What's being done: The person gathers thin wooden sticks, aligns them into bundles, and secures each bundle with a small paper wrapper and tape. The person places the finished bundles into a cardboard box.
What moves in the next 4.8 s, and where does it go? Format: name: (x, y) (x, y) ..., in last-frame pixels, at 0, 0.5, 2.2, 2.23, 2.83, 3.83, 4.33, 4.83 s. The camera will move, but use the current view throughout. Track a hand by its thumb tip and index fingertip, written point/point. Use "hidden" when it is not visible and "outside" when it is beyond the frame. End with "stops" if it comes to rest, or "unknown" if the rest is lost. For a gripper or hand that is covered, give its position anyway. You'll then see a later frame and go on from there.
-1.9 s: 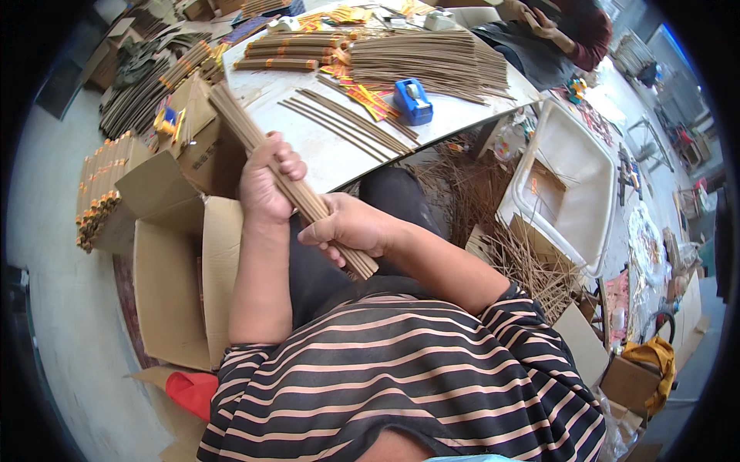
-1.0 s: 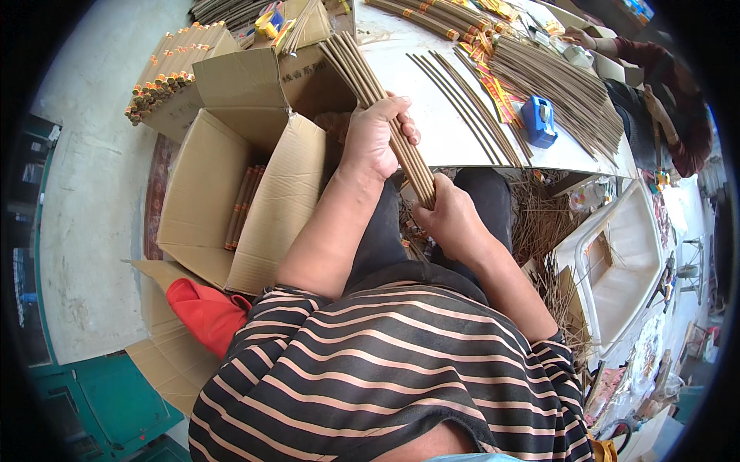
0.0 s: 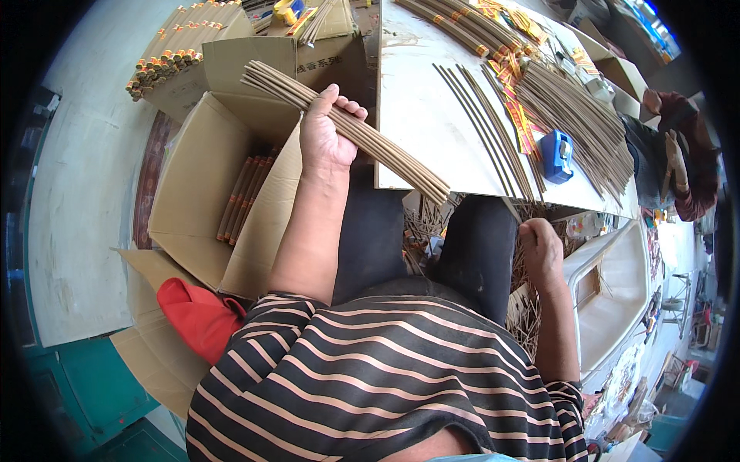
bundle of thin wooden sticks: (349, 125) (403, 152) (414, 165) (415, 166) (412, 158) (417, 170) stops
short thin wooden stick: (513, 213) (450, 107) stops
left hand: (336, 84)/(331, 98) (417, 122)/(403, 133) (433, 101)/(418, 115) (430, 100)/(415, 115) (423, 103)/(413, 115) (428, 108)/(417, 114) (431, 110)/(416, 119) (430, 114)/(415, 118)
right hand: (523, 227)/(528, 227) (451, 176)/(447, 169) (414, 248)/(429, 239) (415, 251)/(428, 241) (424, 237)/(436, 231) (419, 251)/(430, 247) (420, 248)/(430, 243) (419, 256)/(430, 248)

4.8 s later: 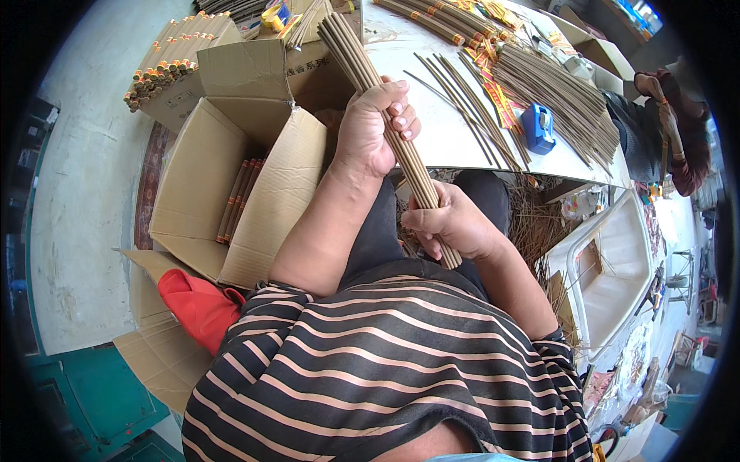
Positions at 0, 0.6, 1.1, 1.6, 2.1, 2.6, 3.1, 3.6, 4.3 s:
bundle of thin wooden sticks: (397, 136) (394, 135) (384, 125) (385, 128) (342, 113) (366, 118) (381, 117) (379, 123) (365, 116)
thin wooden stick: hidden hidden hidden hidden (452, 190) (483, 90) hidden hidden hidden
left hand: (404, 86)/(391, 91) (400, 87)/(395, 115) (393, 82)/(390, 111) (386, 79)/(387, 109) (312, 55)/(321, 80) (357, 65)/(352, 89) (383, 67)/(378, 88) (381, 69)/(376, 89) (348, 60)/(350, 83)
right hand: (407, 219)/(418, 213) (405, 213)/(416, 205) (413, 192)/(430, 185) (417, 189)/(430, 185) (490, 236)/(500, 229) (504, 131)/(514, 133) (430, 187)/(446, 174) (429, 194)/(443, 186) (464, 189)/(473, 185)

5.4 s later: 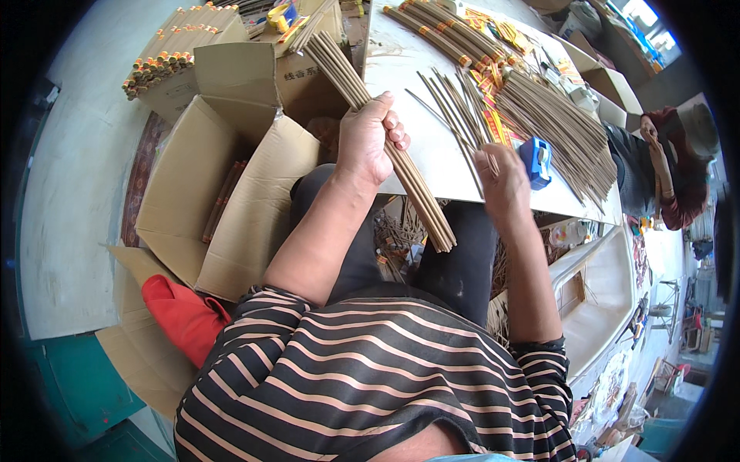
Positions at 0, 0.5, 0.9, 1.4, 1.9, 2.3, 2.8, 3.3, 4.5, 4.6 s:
bundle of thin wooden sticks: (386, 141) (412, 156) (423, 145) (404, 139) (403, 135) (403, 137) (406, 145) stops
left hand: (390, 93)/(383, 109) (412, 86)/(402, 102) (429, 89)/(420, 104) (411, 95)/(403, 108) (409, 94)/(402, 106) (409, 93)/(404, 107) (415, 102)/(407, 113) (410, 97)/(403, 112) (409, 101)/(401, 110) (406, 98)/(398, 107)
right hand: (474, 160)/(486, 152) (417, 226)/(420, 226) (420, 212)/(426, 214) (407, 208)/(417, 206) (422, 191)/(439, 186) (426, 187)/(436, 189) (410, 195)/(424, 199) (398, 200)/(410, 205) (403, 204)/(414, 208) (397, 206)/(410, 211)

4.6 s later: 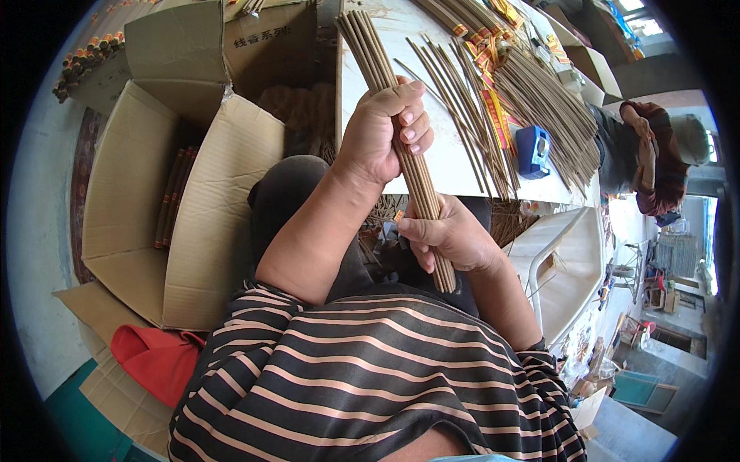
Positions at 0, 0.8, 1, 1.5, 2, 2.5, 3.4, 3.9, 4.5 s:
bundle of thin wooden sticks: (409, 150) (402, 140) (407, 149) (398, 137) (410, 149) (433, 135) (492, 72) (482, 63) (502, 59)
left hand: (418, 83)/(406, 94) (414, 84)/(405, 100) (414, 86)/(405, 96) (408, 84)/(398, 95) (426, 96)/(420, 96) (479, 23)/(455, 35) (589, 78)/(574, 82) (576, 67)/(558, 68) (609, 54)/(593, 42)
right hand: (399, 220)/(413, 223) (410, 204)/(429, 203) (401, 220)/(411, 223) (417, 201)/(435, 203) (399, 225)/(411, 232) (430, 210)/(442, 209) (424, 120)/(429, 112) (414, 119)/(422, 110) (430, 137)/(440, 136)

